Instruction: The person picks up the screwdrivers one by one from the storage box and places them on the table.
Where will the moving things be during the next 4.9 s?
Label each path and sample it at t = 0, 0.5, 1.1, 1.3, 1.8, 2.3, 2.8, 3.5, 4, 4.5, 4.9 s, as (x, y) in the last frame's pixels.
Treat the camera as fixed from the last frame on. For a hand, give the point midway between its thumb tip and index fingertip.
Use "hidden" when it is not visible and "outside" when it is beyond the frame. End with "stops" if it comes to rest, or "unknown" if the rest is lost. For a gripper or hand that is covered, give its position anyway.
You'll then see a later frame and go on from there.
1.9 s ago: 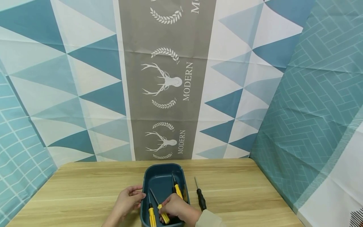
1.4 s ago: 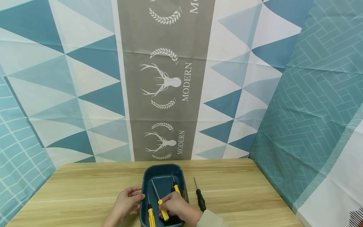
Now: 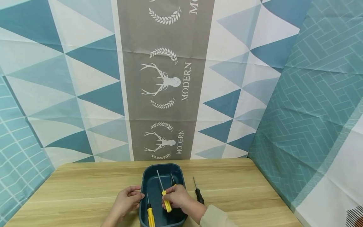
long-shaft screwdriver with yellow handle: (164, 193) (167, 191) (171, 188) (174, 187) (176, 186) (179, 185) (182, 185) (185, 184) (187, 184) stops
right hand: (160, 199) (163, 196) (167, 193) (169, 192) (171, 191) (175, 191) (177, 190) (180, 189) (182, 188) stops

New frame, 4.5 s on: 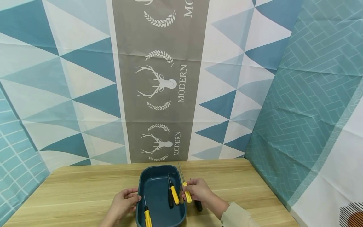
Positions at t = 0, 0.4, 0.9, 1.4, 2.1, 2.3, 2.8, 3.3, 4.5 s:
long-shaft screwdriver with yellow handle: (185, 185) (186, 184) (188, 185) (190, 185) (193, 187) (194, 187) (196, 188) (198, 188) (204, 191)
right hand: (180, 190) (182, 189) (184, 190) (186, 190) (189, 192) (190, 191) (193, 193) (194, 194) (201, 196)

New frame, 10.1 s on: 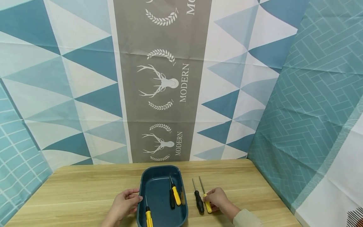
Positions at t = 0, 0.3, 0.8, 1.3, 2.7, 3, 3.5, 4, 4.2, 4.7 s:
right hand: (203, 201) (204, 201) (205, 199) (205, 192) (206, 184) (205, 184) (202, 185) (199, 186) (197, 186) (193, 187)

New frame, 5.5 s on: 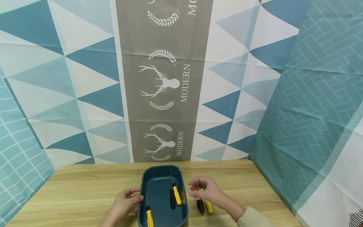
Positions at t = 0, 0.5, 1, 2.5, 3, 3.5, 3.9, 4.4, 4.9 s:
right hand: (186, 190) (183, 192) (177, 194) (159, 200) (156, 202) (153, 205) (152, 207) (149, 209) (147, 209)

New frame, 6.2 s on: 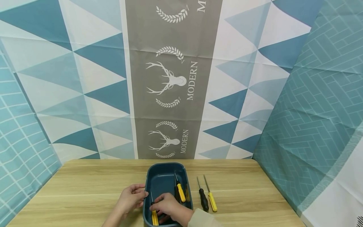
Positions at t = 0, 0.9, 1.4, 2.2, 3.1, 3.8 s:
yellow screwdriver with black collar: (154, 209) (153, 209) (154, 207) (161, 202) (165, 197) (168, 195)
right hand: (147, 210) (148, 213) (149, 211) (155, 206) (159, 200) (163, 197)

